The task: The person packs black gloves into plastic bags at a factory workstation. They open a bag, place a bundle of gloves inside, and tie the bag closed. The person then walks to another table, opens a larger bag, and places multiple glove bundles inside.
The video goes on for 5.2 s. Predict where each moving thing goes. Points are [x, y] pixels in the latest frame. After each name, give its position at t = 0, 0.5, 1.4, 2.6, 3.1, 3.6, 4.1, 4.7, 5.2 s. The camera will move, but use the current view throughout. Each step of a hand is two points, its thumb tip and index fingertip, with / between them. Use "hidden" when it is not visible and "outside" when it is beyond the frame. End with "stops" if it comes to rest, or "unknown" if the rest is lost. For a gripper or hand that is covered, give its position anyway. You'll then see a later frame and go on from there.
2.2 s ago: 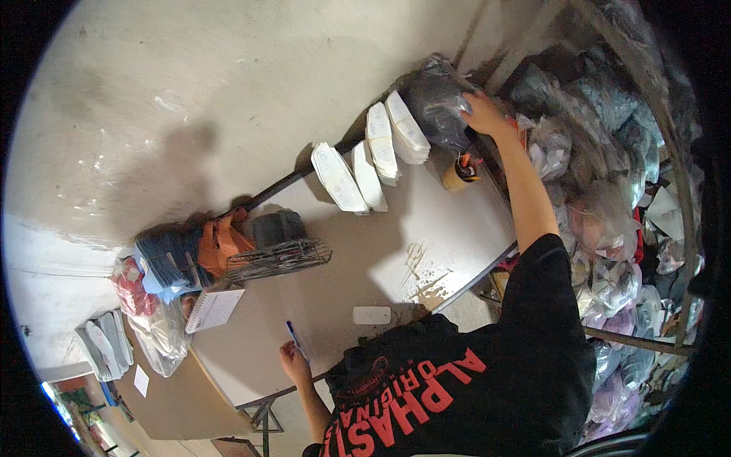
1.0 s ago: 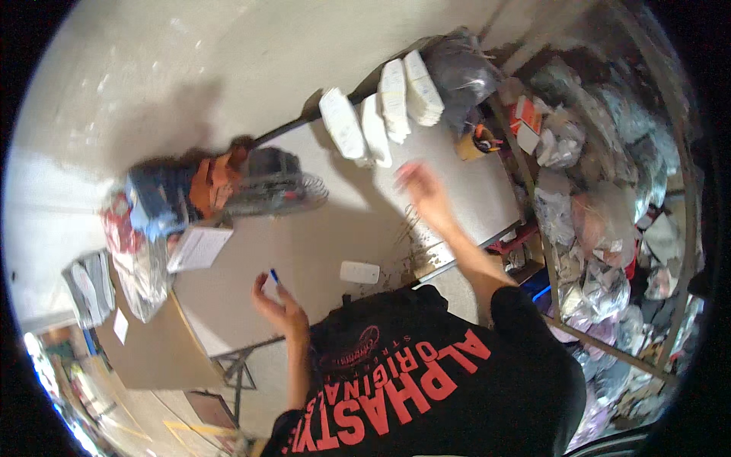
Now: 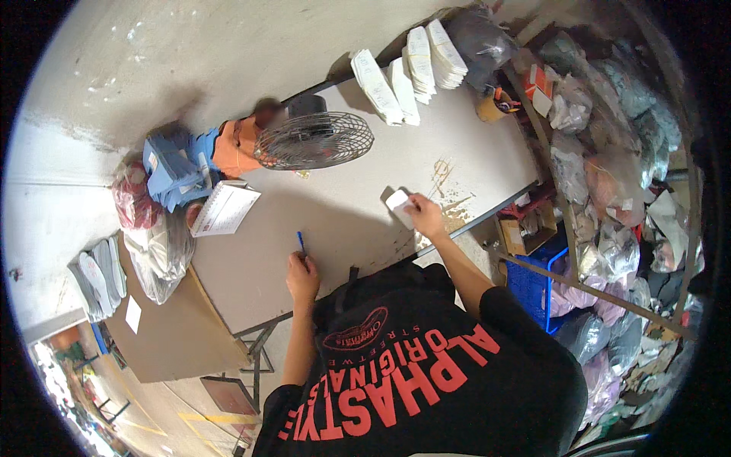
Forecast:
blue ballpoint pen: [302, 248] [285, 249] [289, 262] [266, 279] [284, 290] stops
white power bank: [403, 208] [431, 180] [377, 203] [383, 287] [388, 276] [392, 270] hidden hidden hidden
left hand: [309, 258]/[301, 255] [289, 252]/[290, 257] [292, 267]/[298, 266] [261, 281]/[271, 281] [287, 287]/[283, 296] stops
right hand: [407, 208]/[409, 201] [440, 178]/[434, 174] [391, 193]/[380, 188] [389, 288]/[388, 284] [390, 264]/[389, 262] [388, 265]/[390, 260] [397, 247]/[390, 244] [396, 246]/[389, 243] [386, 253]/[378, 257]

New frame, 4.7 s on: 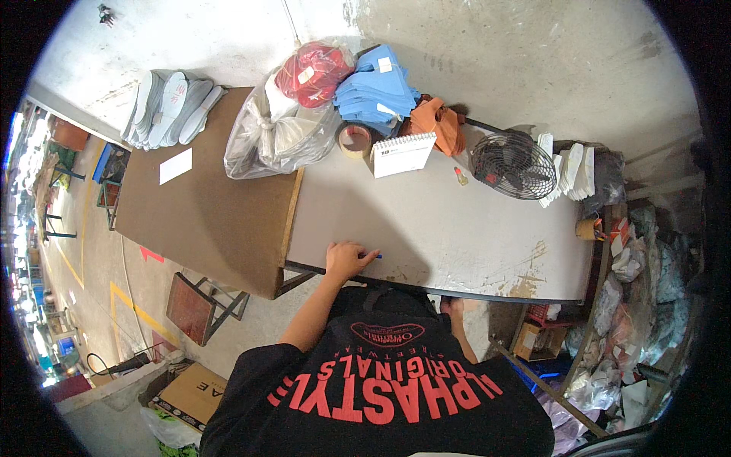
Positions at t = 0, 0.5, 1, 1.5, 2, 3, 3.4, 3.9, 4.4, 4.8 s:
blue ballpoint pen: [369, 256] [372, 255] [371, 251] [353, 363] [351, 388] [300, 413] [267, 392] [291, 417] [281, 414] [217, 416]
left hand: [377, 254]/[361, 258] [378, 252]/[361, 258] [375, 252]/[364, 253] [363, 379]/[358, 380] [362, 388]/[364, 388] [304, 412]/[306, 407] [260, 386]/[271, 386] [276, 415]/[280, 407] [278, 415]/[283, 407] [216, 415]/[220, 412]
right hand: [452, 288]/[448, 282] [446, 287]/[436, 286] [435, 291]/[433, 301] [470, 299]/[470, 299] [421, 285]/[425, 287] [231, 304]/[240, 305] [191, 334]/[191, 329] [216, 390]/[220, 381] [201, 360]/[201, 353] [174, 333]/[179, 328]

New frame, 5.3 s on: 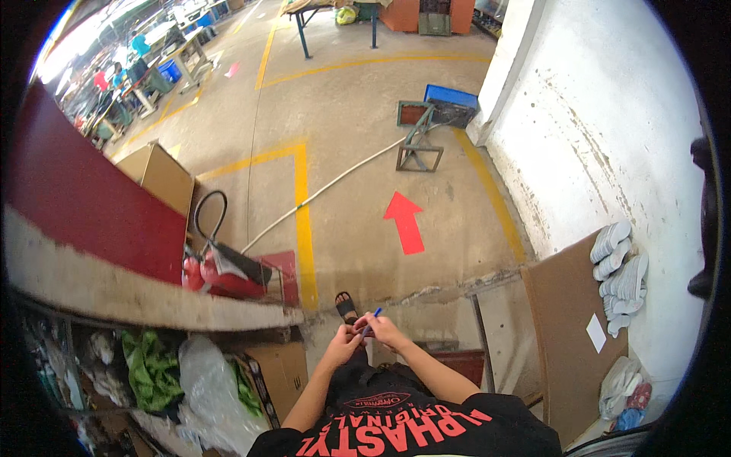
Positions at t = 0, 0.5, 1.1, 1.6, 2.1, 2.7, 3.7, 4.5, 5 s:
blue ballpoint pen: [371, 320] [389, 262] [370, 147] [347, 102] [335, 64] [292, 48] [285, 23] [287, 11] [290, 5]
left hand: [357, 335]/[351, 334] [293, 278]/[295, 290] [277, 169]/[280, 173] [269, 130]/[270, 136] [267, 67]/[268, 70] [252, 60]/[254, 63] [253, 38]/[254, 39] [259, 21]/[260, 23] [260, 15]/[261, 17]
right hand: [368, 315]/[359, 324] [381, 266]/[381, 269] [365, 147]/[369, 152] [341, 101]/[345, 106] [332, 65]/[334, 67] [290, 47]/[293, 51] [282, 23]/[284, 25] [285, 11]/[286, 13] [288, 6]/[289, 7]

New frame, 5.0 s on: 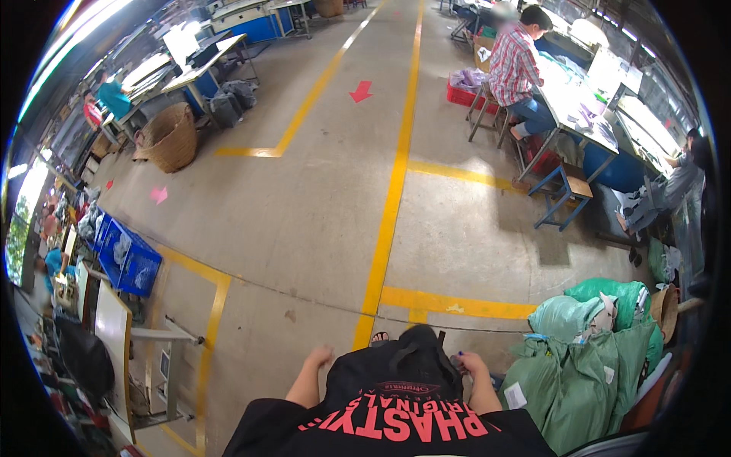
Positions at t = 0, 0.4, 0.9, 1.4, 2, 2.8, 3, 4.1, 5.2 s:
blue ballpoint pen: [461, 358] [482, 270] [422, 141] [409, 115] [359, 62] [373, 47] [371, 35] [394, 15] [418, 1]
left hand: [331, 348]/[332, 352] [352, 218]/[353, 221] [341, 220]/[344, 225] [306, 108]/[307, 111] [310, 94]/[312, 98] [331, 16]/[334, 18] [338, 11]/[341, 13] outside outside
right hand: [455, 357]/[454, 359] [475, 268]/[476, 272] [416, 142]/[418, 147] [403, 115]/[404, 119] [357, 61]/[359, 66] [369, 47]/[369, 49] [369, 34]/[370, 36] [392, 14]/[394, 16] [417, 1]/[417, 3]

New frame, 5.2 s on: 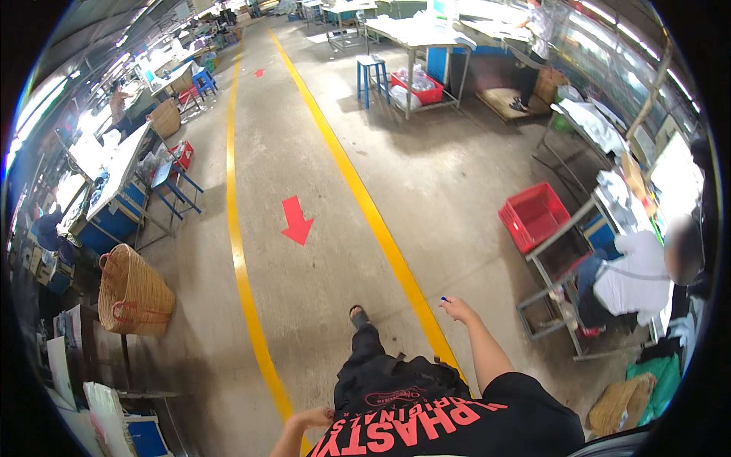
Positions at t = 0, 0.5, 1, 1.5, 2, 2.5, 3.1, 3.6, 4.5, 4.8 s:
blue ballpoint pen: [445, 300] [441, 249] [413, 146] [394, 107] [398, 93] [395, 93] [392, 77] [389, 63] [402, 69] [419, 74]
bulging clear plastic bag: [403, 99] [403, 99] [403, 99] [403, 99] [403, 99] [402, 99] [398, 111] [384, 75] [389, 76] [408, 81]
left hand: [334, 422]/[335, 420] [310, 267]/[308, 273] [328, 166]/[333, 175] [335, 92]/[337, 97] [354, 81]/[351, 84] [366, 86]/[368, 89] [365, 85]/[364, 87] [368, 71]/[366, 73] [390, 66]/[393, 66] [400, 64]/[408, 63]
right hand: [441, 304]/[440, 308] [437, 251]/[435, 256] [409, 146]/[413, 151] [390, 108]/[390, 111] [395, 92]/[397, 95] [394, 92]/[394, 94] [400, 101]/[401, 102] [386, 62]/[384, 63] [401, 68]/[398, 68] [418, 73]/[416, 73]

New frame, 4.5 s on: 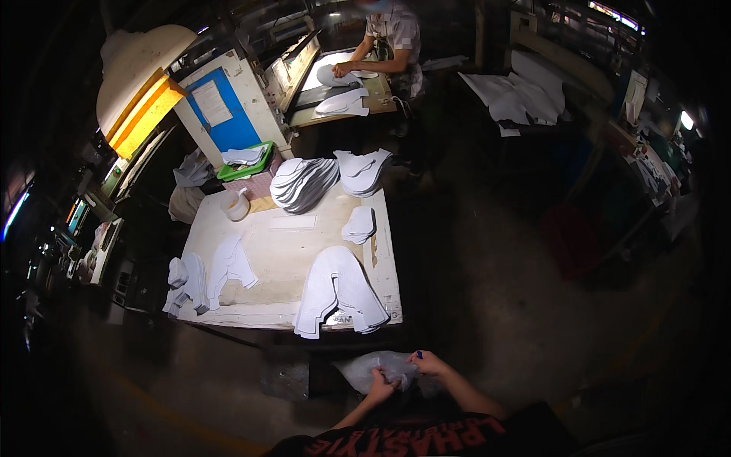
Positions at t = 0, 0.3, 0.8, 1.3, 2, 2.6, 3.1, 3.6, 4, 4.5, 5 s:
blue ballpoint pen: [418, 356] [473, 332] [467, 266] [437, 212] [410, 227] [416, 231] [414, 220] [412, 210] [410, 203] [387, 139] hidden
bulging clear plastic bag: [379, 371] [440, 351] [438, 282] [416, 247] [407, 227] [405, 228] [417, 238] [419, 255] [415, 256] [424, 286] [409, 255]
left hand: [398, 378]/[385, 366] [442, 368]/[446, 350] [443, 285]/[433, 271] [421, 240]/[402, 234] [426, 217]/[401, 222] [398, 208]/[395, 223] [431, 238]/[414, 254] [442, 255]/[434, 275] [436, 267]/[423, 284] [434, 286]/[421, 304] [431, 256]/[417, 277]
right hand: [410, 356]/[405, 362] [464, 332]/[458, 336] [458, 267]/[456, 270] [430, 215]/[430, 215] [413, 226]/[404, 231] [424, 231]/[418, 233] [435, 207]/[427, 210] [439, 208]/[438, 213] [416, 206]/[415, 209] [374, 134]/[368, 145] [376, 127]/[367, 146]

